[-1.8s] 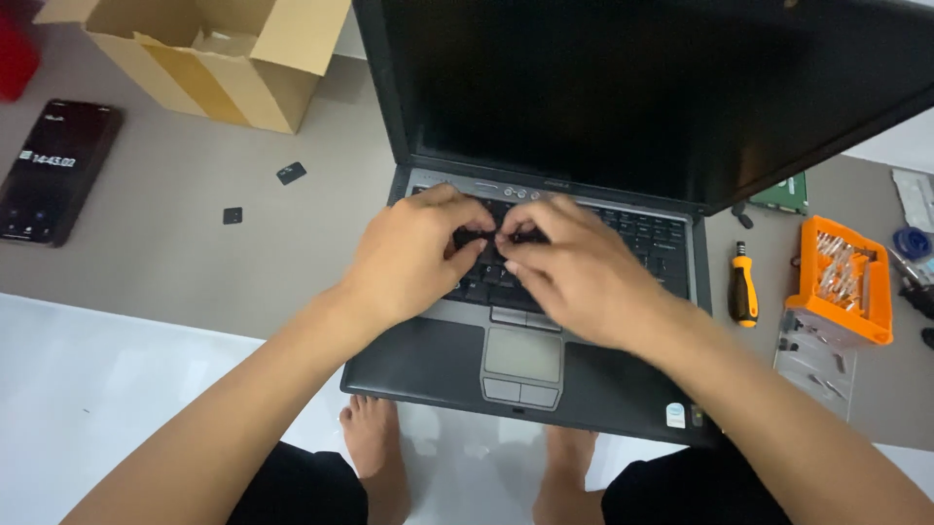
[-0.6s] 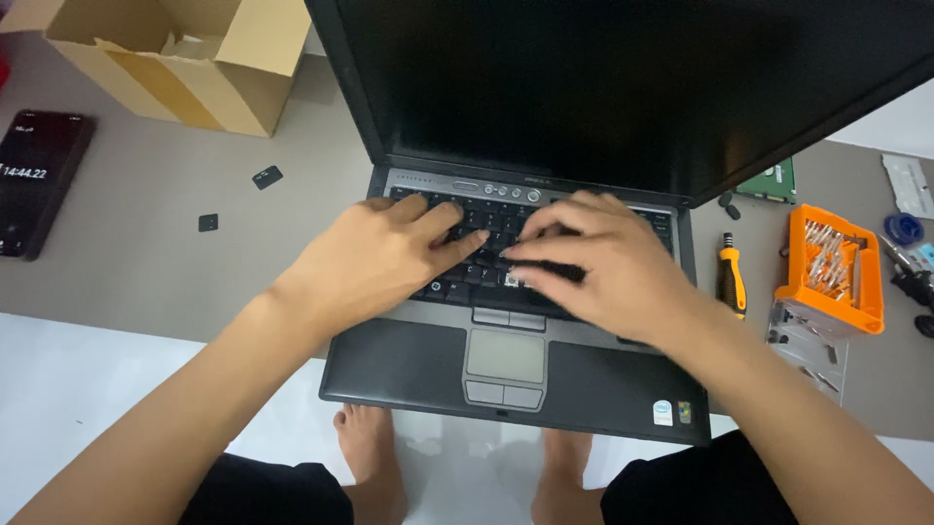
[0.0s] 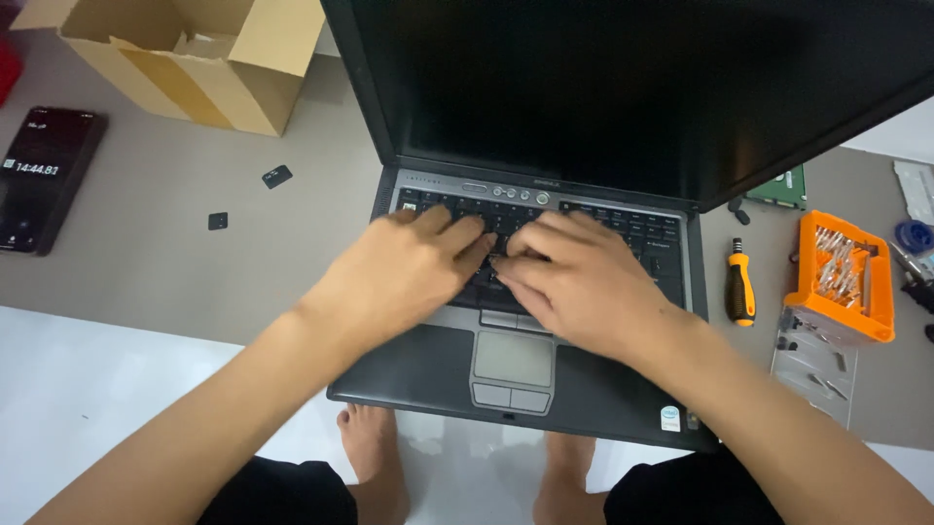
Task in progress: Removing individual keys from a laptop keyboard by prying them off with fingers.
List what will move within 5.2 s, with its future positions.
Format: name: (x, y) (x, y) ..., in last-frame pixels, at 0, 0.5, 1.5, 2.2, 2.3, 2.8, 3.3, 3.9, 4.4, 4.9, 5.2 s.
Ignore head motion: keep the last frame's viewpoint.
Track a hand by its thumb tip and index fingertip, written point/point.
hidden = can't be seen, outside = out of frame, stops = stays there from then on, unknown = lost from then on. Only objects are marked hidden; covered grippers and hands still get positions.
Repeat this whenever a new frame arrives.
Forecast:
small black letter keycap: (492, 255) (490, 254) (486, 251) (493, 235) (488, 226) (500, 251) (491, 257) (485, 258) stops
left hand: (457, 253)/(480, 251) (461, 252)/(484, 252) (452, 251)/(472, 244) (477, 250)/(488, 213) (474, 249)/(482, 218) (455, 240)/(462, 215) (440, 250)/(452, 221) (441, 253)/(453, 226) (440, 252)/(452, 226) (435, 250)/(445, 227) (435, 253)/(444, 230)
right hand: (508, 270)/(509, 276) (513, 289)/(511, 288) (507, 271)/(499, 264) (513, 244)/(504, 236) (514, 244)/(502, 234) (514, 262)/(501, 247) (512, 272)/(505, 255) (507, 267)/(500, 261) (511, 277)/(498, 274) (490, 308)/(490, 266) (486, 303)/(495, 270)

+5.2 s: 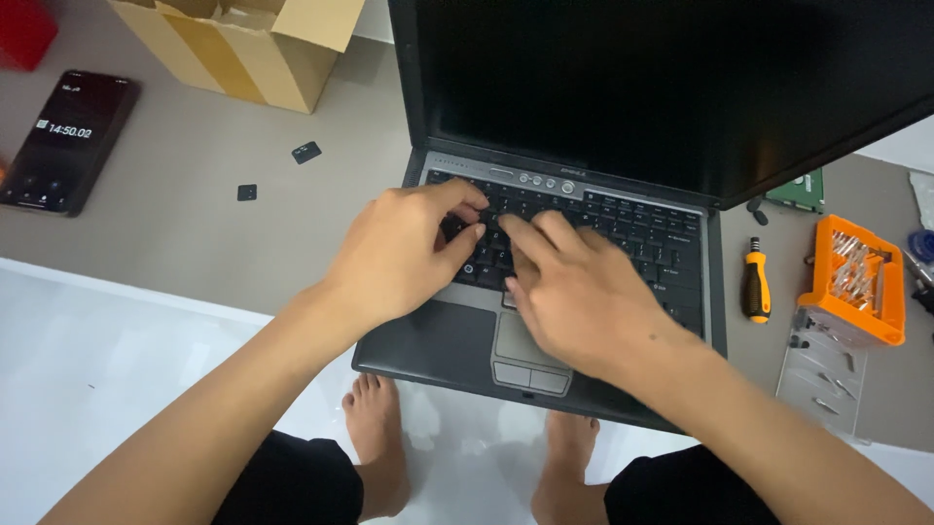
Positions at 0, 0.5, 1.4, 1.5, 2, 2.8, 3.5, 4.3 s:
small black letter keycap: (507, 242) (504, 241) (528, 244) (527, 244) (527, 246) (528, 245) (530, 245) hidden
left hand: (467, 234)/(476, 212) (471, 241)/(480, 219) (479, 262)/(515, 238) (481, 264)/(511, 242) (478, 265)/(506, 249) (481, 261)/(514, 232) (477, 268)/(515, 239) (500, 260)/(499, 255)
right hand: (512, 287)/(520, 257) (534, 269)/(529, 254) (605, 239)/(590, 224) (611, 254)/(599, 236) (638, 275)/(621, 259) (547, 275)/(539, 254) (557, 265)/(555, 258) (579, 263)/(580, 254)

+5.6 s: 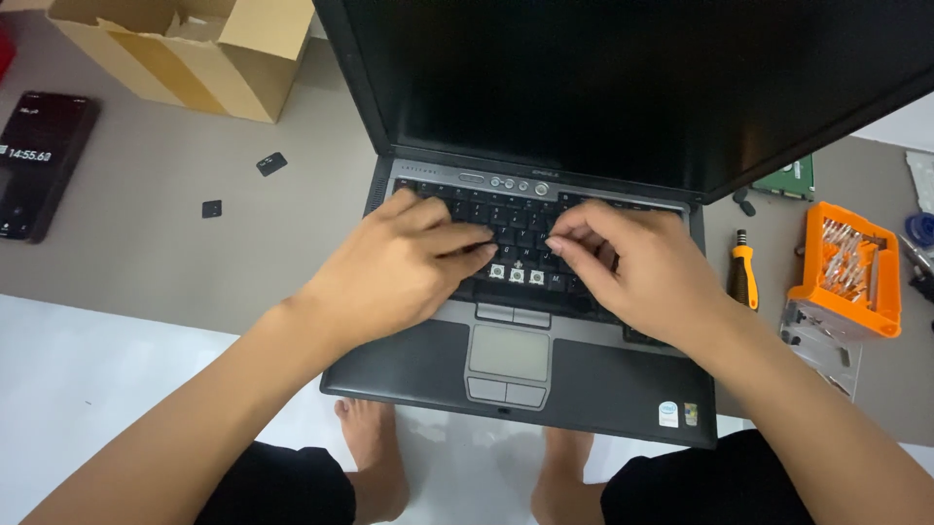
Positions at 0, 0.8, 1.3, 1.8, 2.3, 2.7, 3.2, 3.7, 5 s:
left hand: (471, 253)/(480, 262) (468, 264)/(484, 260) (448, 259)/(473, 256) (448, 266)/(473, 267) (446, 275)/(471, 274) (441, 278)/(471, 272) (446, 273)/(469, 270) (434, 273)/(460, 253) (427, 276)/(452, 257)
right hand: (568, 247)/(559, 238) (544, 256)/(540, 252) (523, 272)/(516, 267) (533, 274)/(516, 264) (571, 262)/(563, 236) (543, 268)/(538, 248) (528, 276)/(522, 256) (525, 287)/(506, 265) (510, 300)/(505, 267)

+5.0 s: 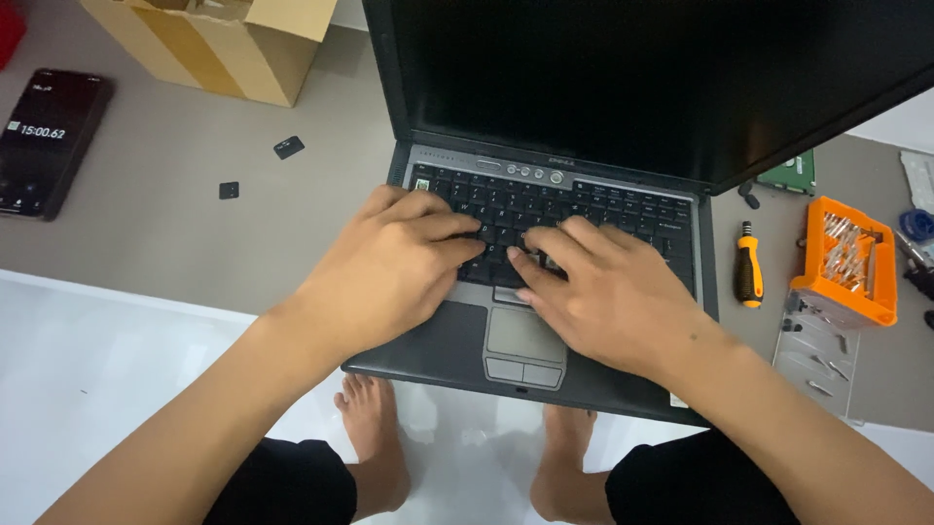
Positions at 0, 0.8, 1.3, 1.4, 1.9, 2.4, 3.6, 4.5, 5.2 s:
left hand: (445, 261)/(470, 244) (444, 264)/(471, 243) (450, 261)/(474, 245) (450, 262)/(472, 243) (447, 267)/(471, 246) (453, 271)/(475, 251) (478, 286)/(504, 252) (492, 276)/(509, 253) (477, 287)/(516, 263)
right hand: (526, 288)/(521, 256) (532, 285)/(523, 252) (541, 275)/(521, 255) (539, 275)/(520, 254) (536, 286)/(523, 257) (526, 296)/(527, 271) (535, 283)/(529, 271) (604, 249)/(581, 230) (594, 267)/(572, 252)

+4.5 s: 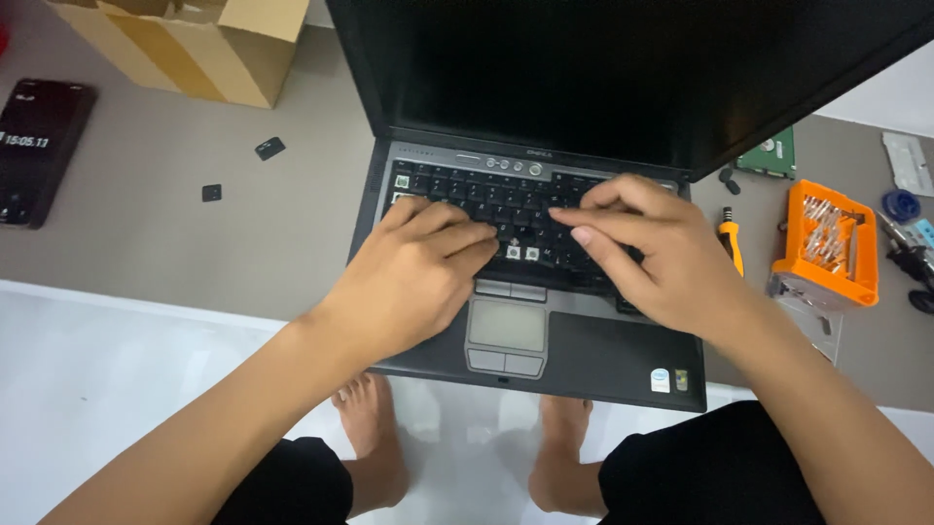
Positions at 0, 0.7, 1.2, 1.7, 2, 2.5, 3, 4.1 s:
left hand: (471, 266)/(488, 243) (458, 278)/(496, 252) (466, 287)/(486, 254) (472, 271)/(487, 255) (466, 273)/(483, 254) (466, 289)/(485, 244) (474, 280)/(488, 249) (452, 246)/(485, 228)
right hand: (582, 235)/(558, 216) (574, 253)/(551, 239) (577, 261)/(557, 240) (561, 268)/(551, 244) (563, 266)/(551, 248) (561, 262)/(552, 249) (563, 266)/(553, 250) (553, 254)/(537, 243)

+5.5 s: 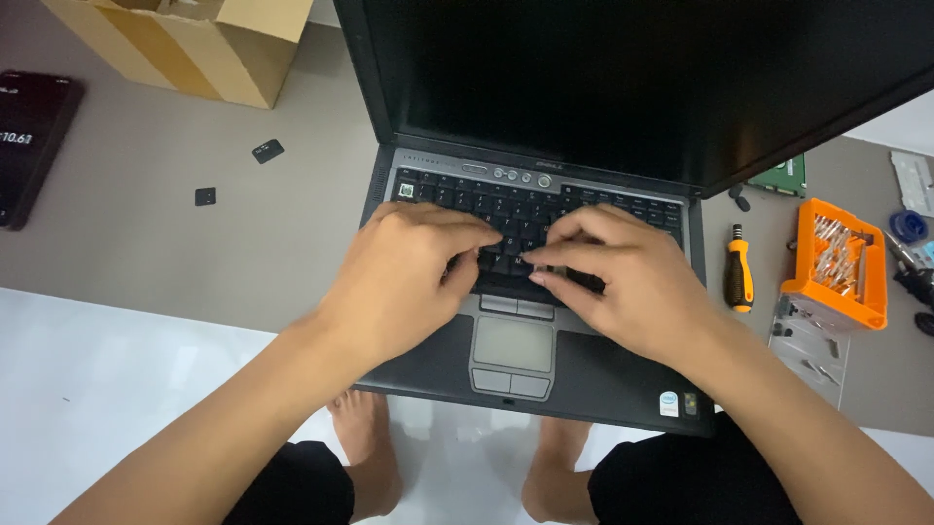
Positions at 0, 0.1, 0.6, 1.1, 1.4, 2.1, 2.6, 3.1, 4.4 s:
left hand: (468, 248)/(492, 240) (464, 249)/(491, 238) (454, 253)/(482, 235) (450, 261)/(479, 238) (450, 261)/(477, 240) (493, 286)/(517, 261) (493, 295)/(514, 269) (486, 290)/(511, 270) (484, 321)/(525, 267)
right hand: (546, 278)/(538, 267) (541, 280)/(531, 267) (539, 286)/(520, 264) (526, 277)/(536, 294) (536, 278)/(531, 277) (614, 231)/(595, 211) (589, 310)/(578, 290) (590, 277)/(583, 270) (598, 261)/(579, 242)

